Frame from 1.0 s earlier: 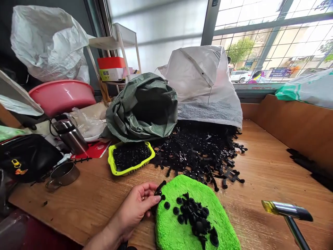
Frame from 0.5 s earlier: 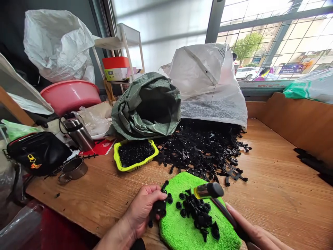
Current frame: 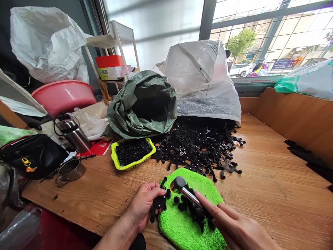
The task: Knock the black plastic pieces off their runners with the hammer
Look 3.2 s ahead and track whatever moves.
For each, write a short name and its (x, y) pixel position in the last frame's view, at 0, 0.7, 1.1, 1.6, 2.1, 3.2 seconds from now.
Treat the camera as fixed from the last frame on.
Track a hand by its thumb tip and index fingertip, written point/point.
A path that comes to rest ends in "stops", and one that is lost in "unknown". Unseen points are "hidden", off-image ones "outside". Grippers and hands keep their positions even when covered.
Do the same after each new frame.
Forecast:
small hammer with yellow tip: (191, 197) (192, 196) (188, 197) (205, 183) (191, 193) (224, 192)
black plastic runner: (159, 201) (159, 202) (159, 201) (159, 201) (159, 201) (171, 181)
left hand: (167, 190)/(161, 195) (167, 191)/(162, 195) (167, 191)/(161, 195) (167, 192)/(160, 196) (167, 192)/(161, 196) (179, 182)/(173, 180)
right hand: (223, 222)/(198, 192) (224, 222)/(199, 191) (229, 224)/(198, 190) (234, 215)/(214, 187) (221, 213)/(207, 210) (245, 226)/(235, 204)

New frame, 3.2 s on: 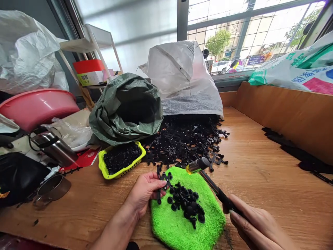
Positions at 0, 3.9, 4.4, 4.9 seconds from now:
small hammer with yellow tip: (212, 185) hidden hidden (198, 185)
black plastic runner: (162, 183) (160, 177) stops
left hand: (169, 182)/(164, 181) (163, 176)/(160, 172) (164, 177)/(159, 173) (167, 176)/(158, 172)

